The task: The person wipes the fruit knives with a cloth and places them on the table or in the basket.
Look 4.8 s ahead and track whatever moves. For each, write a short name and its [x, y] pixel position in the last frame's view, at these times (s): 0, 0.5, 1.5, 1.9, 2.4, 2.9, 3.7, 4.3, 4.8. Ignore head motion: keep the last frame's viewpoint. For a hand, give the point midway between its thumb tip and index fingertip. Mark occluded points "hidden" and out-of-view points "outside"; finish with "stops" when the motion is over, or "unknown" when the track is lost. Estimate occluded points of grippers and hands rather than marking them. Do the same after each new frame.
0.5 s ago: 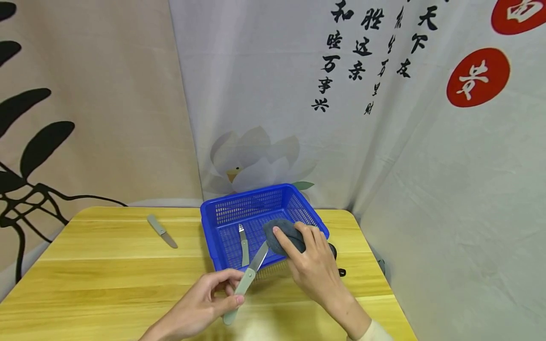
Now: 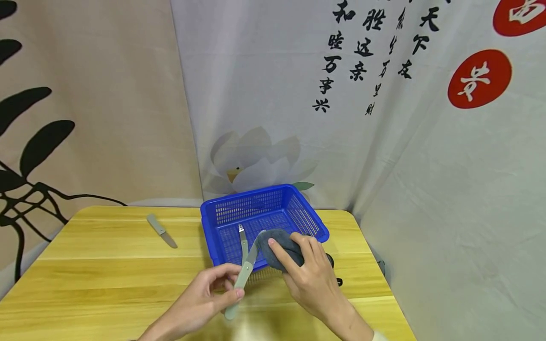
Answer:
dark gray cloth: [284, 250] [269, 267] [283, 244] [296, 234] [273, 261] [268, 267] [282, 244] [290, 244] [268, 271]
right hand: [274, 252] [258, 273] [272, 246] [284, 236] [262, 264] [256, 271] [271, 247] [279, 245] [255, 273]

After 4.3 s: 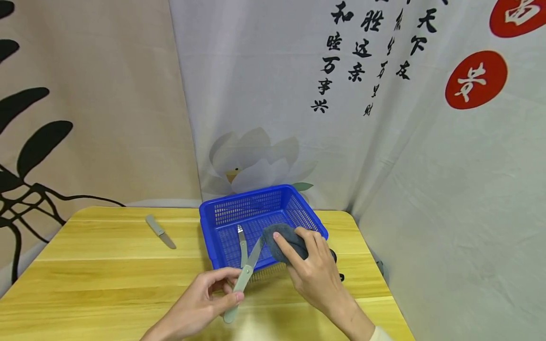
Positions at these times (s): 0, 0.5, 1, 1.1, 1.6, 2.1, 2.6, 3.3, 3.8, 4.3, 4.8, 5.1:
dark gray cloth: [289, 244] [267, 271] [271, 263] [273, 260] [284, 245] [295, 237] [269, 268] [274, 261] [285, 243] [292, 241] [267, 272] [269, 271]
right hand: [278, 245] [254, 274] [259, 265] [260, 262] [272, 247] [283, 240] [258, 271] [261, 262] [274, 244] [281, 244] [256, 276] [256, 275]

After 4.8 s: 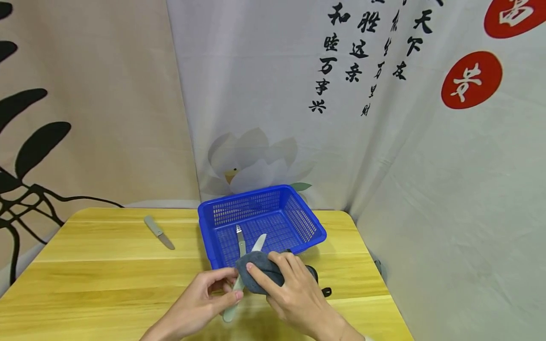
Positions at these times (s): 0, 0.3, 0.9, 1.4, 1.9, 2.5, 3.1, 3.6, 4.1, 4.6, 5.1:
pale green fruit knife: [239, 282] [240, 281] [244, 276] [245, 281] [243, 276] [242, 280] [245, 279] [238, 274] [233, 260] stops
dark gray cloth: [265, 272] [267, 271] [276, 254] [290, 237] [276, 260] [268, 270] [283, 249] [300, 237] [292, 244] [264, 260] [272, 256]
left hand: [240, 284] [240, 285] [241, 284] [239, 292] [239, 284] [239, 285] [239, 289] [231, 283] [217, 262] stops
right hand: [254, 275] [255, 275] [264, 257] [279, 240] [267, 263] [256, 273] [273, 251] [290, 238] [281, 246] [251, 263] [260, 257]

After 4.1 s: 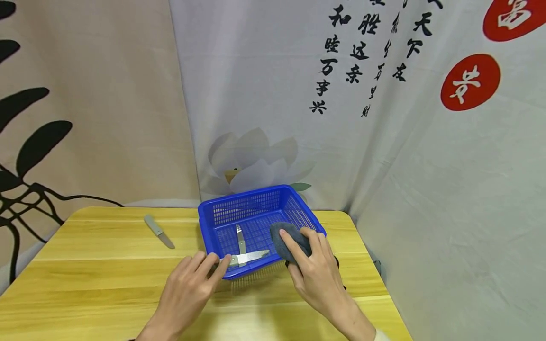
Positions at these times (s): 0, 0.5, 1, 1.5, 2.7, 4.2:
dark gray cloth: [293, 243] [264, 259] [272, 255] [294, 247] [262, 258] [271, 254]
right hand: [281, 246] [251, 263] [260, 256] [282, 249] [251, 260] [259, 257]

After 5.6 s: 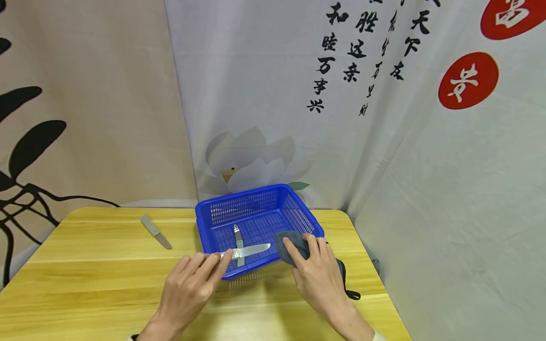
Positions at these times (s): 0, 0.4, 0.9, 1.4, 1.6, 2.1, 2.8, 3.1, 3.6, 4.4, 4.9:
pale green fruit knife: [235, 253] [235, 254] [232, 257] [238, 256] [238, 255] [239, 251] [246, 225] [246, 217] [250, 241] stops
dark gray cloth: [295, 248] [287, 248] [260, 258] [265, 256] [273, 254] [300, 250] [330, 266] [334, 273] [335, 276] [329, 281] [328, 283]
left hand: [219, 256] [218, 257] [224, 257] [223, 256] [223, 256] [223, 250] [238, 231] [241, 226] [239, 223] [156, 220] [151, 226]
right hand: [284, 251] [276, 251] [247, 262] [255, 259] [262, 257] [289, 254] [319, 266] [325, 272] [326, 276] [320, 281] [319, 282]

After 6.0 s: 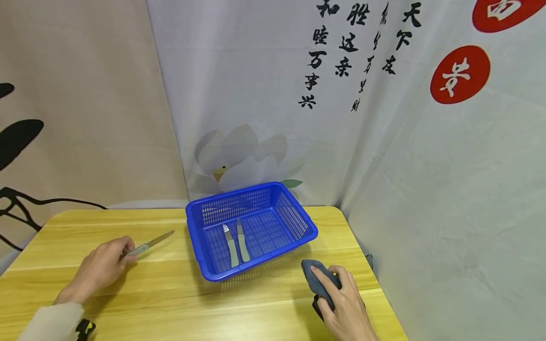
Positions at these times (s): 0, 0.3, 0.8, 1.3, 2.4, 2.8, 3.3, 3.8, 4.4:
pale green fruit knife: [145, 246] [153, 244] [209, 254] [234, 273] [241, 273] [233, 279] [237, 276] [243, 277] [242, 278]
dark gray cloth: [320, 280] [312, 276] [273, 267] [257, 267] [288, 240] [260, 269] [264, 262] [283, 241] [270, 262]
left hand: [133, 255] [148, 252] [204, 263] [233, 277] [236, 283] [235, 279] [236, 281] stops
right hand: [312, 280] [302, 276] [264, 269] [246, 271] [276, 242] [248, 272] [253, 267] [271, 243] [259, 264]

